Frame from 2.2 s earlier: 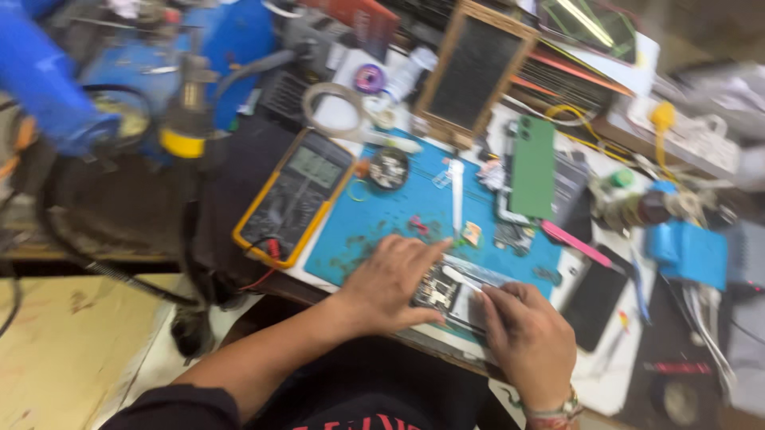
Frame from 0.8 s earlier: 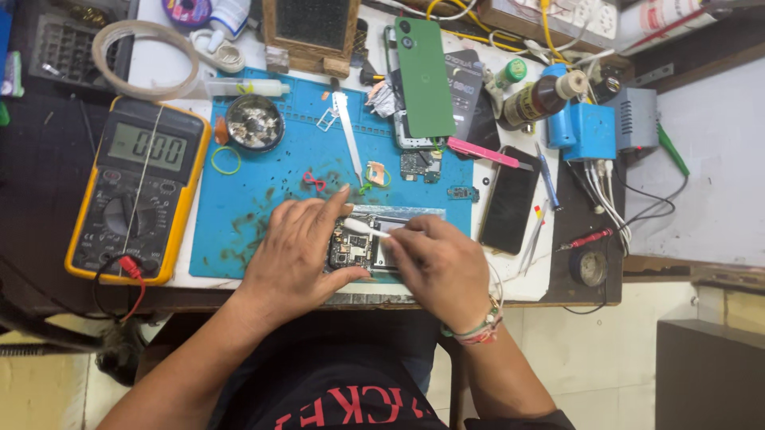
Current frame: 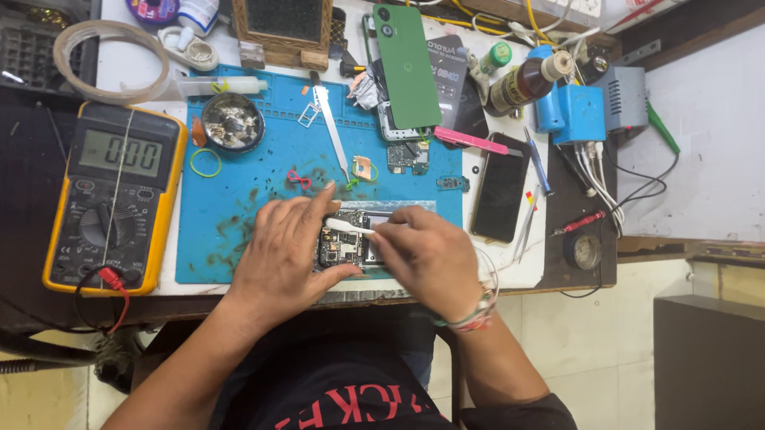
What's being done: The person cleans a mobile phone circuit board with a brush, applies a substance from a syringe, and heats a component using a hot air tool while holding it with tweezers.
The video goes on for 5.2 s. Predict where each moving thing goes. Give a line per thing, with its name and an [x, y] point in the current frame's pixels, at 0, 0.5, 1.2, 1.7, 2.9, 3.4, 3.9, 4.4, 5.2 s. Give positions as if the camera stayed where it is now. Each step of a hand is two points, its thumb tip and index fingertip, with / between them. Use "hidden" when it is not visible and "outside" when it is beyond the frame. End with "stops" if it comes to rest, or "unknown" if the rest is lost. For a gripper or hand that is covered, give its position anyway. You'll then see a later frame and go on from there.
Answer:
white and red toothbrush: [359, 231] [369, 230] [413, 165] [423, 179] stops
pink utility knife: [472, 141] [472, 141] [472, 141] [472, 126] [452, 230] [421, 233] [418, 233] [416, 231] [420, 256]
bubble wrap sheet: [385, 205] [385, 205] [385, 205] [385, 205] [385, 205] [385, 205] [385, 205] [385, 205] [359, 208]
left hand: [358, 275]/[327, 182] [358, 274]/[327, 182] [356, 276]/[325, 183] [356, 274]/[325, 182] [358, 276]/[327, 184] [358, 276]/[331, 183] [357, 272]/[327, 181] [358, 275]/[328, 182] [351, 258]/[316, 184]
right hand: [375, 239]/[377, 228] [382, 240]/[387, 230] [437, 188]/[440, 165] [496, 147]/[497, 139] [398, 215]/[391, 204] [362, 223]/[364, 218] [360, 225]/[361, 219] [359, 225]/[360, 218] [382, 283]/[400, 206]

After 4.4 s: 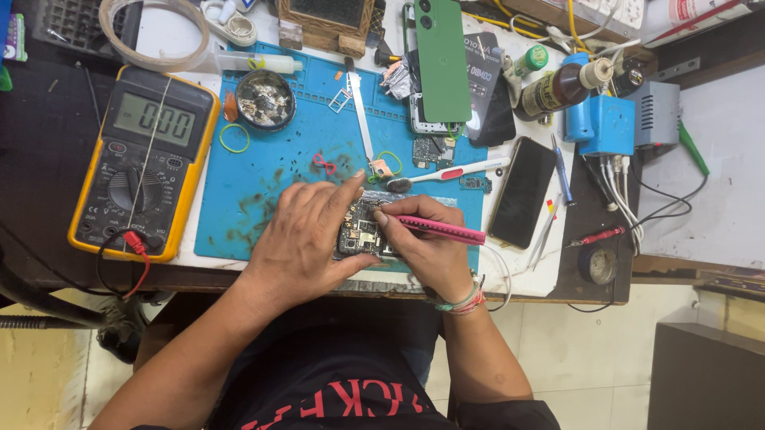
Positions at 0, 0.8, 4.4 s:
opened smartphone with exposed battery: [385, 232] [394, 232] [470, 133]
pink utility knife: [438, 228] [440, 254] [462, 279]
bubble wrap sheet: [394, 198] [383, 200] [432, 101]
left hand: [375, 267]/[357, 170] [371, 249]/[346, 171] outside
right hand: [382, 217]/[383, 210] [398, 277]/[424, 202] [434, 250]/[456, 237]

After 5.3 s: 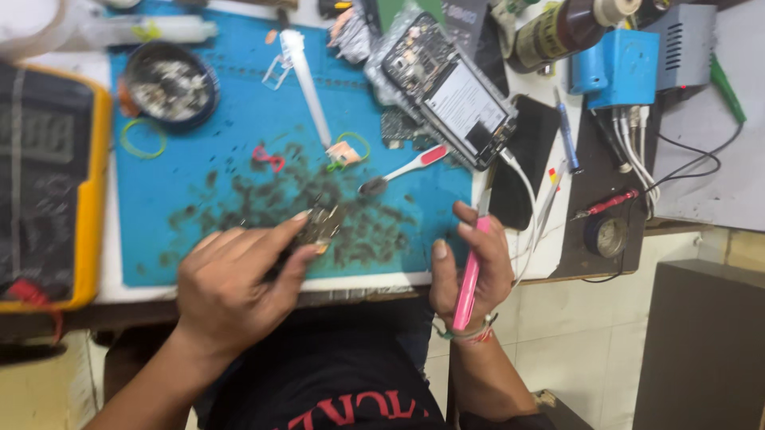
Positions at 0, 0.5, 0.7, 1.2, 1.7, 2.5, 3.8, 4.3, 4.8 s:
pink utility knife: [471, 275] [472, 276] [466, 287] [460, 293] [452, 291] [443, 291] [403, 229] [432, 202] [428, 203]
loose phone motherboard: [316, 229] [333, 221] [339, 222] [327, 228] [334, 230] [334, 221] [330, 213] stops
white magnifying loupe: outside outside outside outside outside outside hidden outside [157, 9]
left hand: [311, 247]/[300, 216] [331, 256]/[330, 185] [332, 254]/[327, 225] [350, 264]/[335, 198] [330, 270]/[324, 205] [322, 261]/[322, 201] [123, 28]/outside [114, 14]/outside [186, 67]/[181, 30]
right hand: [444, 241]/[466, 223] [448, 235]/[468, 221] [437, 242]/[459, 227] [434, 247]/[453, 233] [439, 241]/[449, 221] [432, 241]/[450, 219] [423, 237]/[432, 218] [420, 236]/[441, 213] [422, 237]/[444, 215]

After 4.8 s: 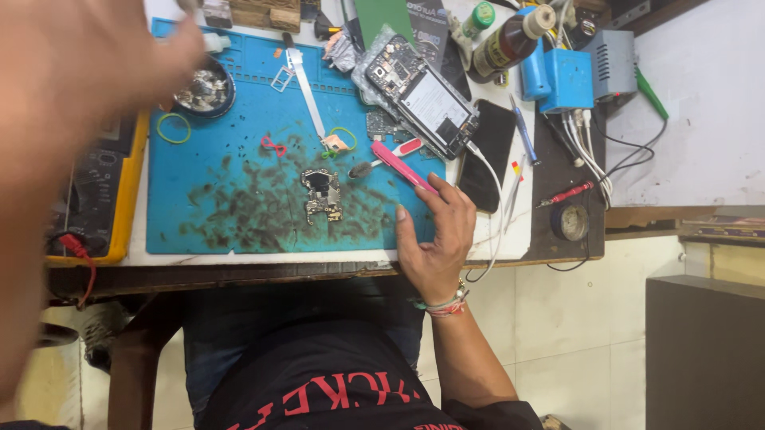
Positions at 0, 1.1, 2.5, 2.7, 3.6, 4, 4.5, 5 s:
pink utility knife: [404, 170] [400, 139] stops
loose phone motherboard: [322, 196] [322, 196] [325, 198] [324, 190] [314, 160] stops
white magnifying loupe: [189, 6] [317, 210] hidden hidden hidden hidden hidden hidden
stained beige cloth: hidden hidden [415, 108] [374, 230] [382, 211] [403, 184] [392, 175] [346, 185]
left hand: [205, 59]/[202, 31] [317, 229]/[309, 193] [320, 224]/[318, 171] [316, 206]/[313, 172] [296, 172]/[295, 160] stops
right hand: [403, 210]/[420, 187] [398, 210]/[415, 188] [425, 129]/[441, 126] [391, 228]/[401, 219] [397, 212]/[400, 208] [408, 192]/[411, 186] [395, 187]/[393, 179] [363, 200]/[358, 192]

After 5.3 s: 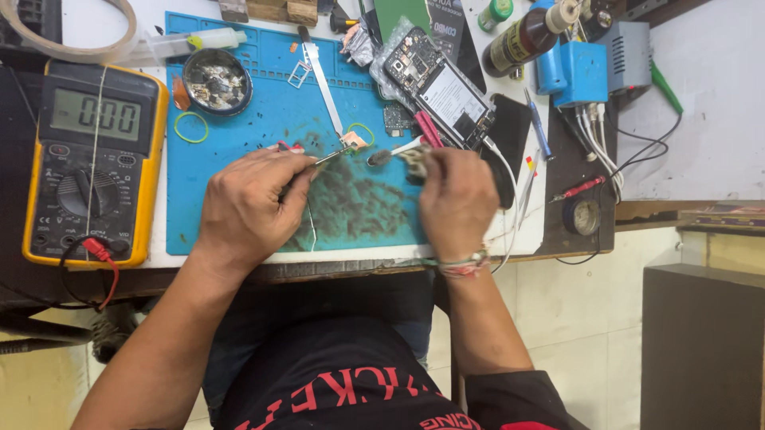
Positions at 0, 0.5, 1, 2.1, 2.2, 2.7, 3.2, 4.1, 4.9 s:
loose phone motherboard: [329, 156] [329, 160] [332, 159] [330, 156] [328, 153] [354, 199] [348, 203] [345, 196] [345, 196]
white magnifying loupe: hidden hidden hidden hidden hidden [282, 170] [281, 175] [280, 183] [353, 219]
stained beige cloth: [416, 162] [454, 190] [466, 203] [335, 185] [381, 159] [426, 151] [437, 133] stops
left hand: [311, 172]/[310, 158] [310, 173]/[311, 159] [312, 173]/[312, 161] [314, 172]/[309, 160] [310, 172]/[307, 160] [344, 236]/[343, 198] [349, 232]/[337, 171] [295, 204]/[262, 159] [354, 236]/[346, 206]
right hand: [419, 160]/[420, 158] [460, 192]/[462, 188] [463, 213]/[465, 207] [356, 201]/[352, 190] [391, 159]/[393, 154] [443, 154]/[447, 144] [399, 176]/[403, 155] [395, 203]/[402, 188] [392, 230]/[384, 212]

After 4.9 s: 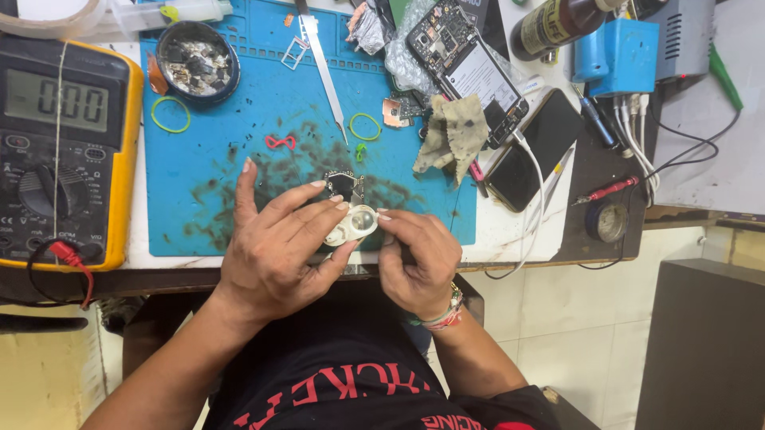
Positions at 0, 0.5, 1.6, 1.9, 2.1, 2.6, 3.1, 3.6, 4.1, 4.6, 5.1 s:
white magnifying loupe: [351, 225] [354, 225] [357, 226] [357, 226] [356, 225] [356, 226] [355, 227] [355, 228] [353, 226] [254, 167] [251, 171]

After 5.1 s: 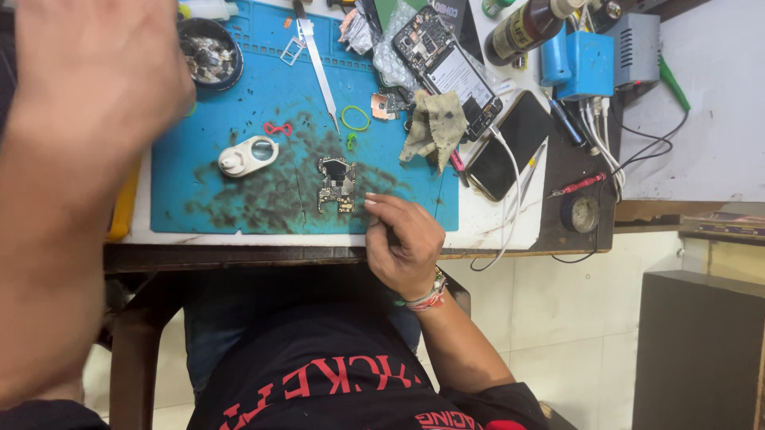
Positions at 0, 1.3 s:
flux syringe: [206, 10] [287, 160]
left hand: [182, 87]/[160, 53] [283, 183]/[282, 159]
right hand: [380, 219]/[371, 202] [531, 178]/[540, 176]

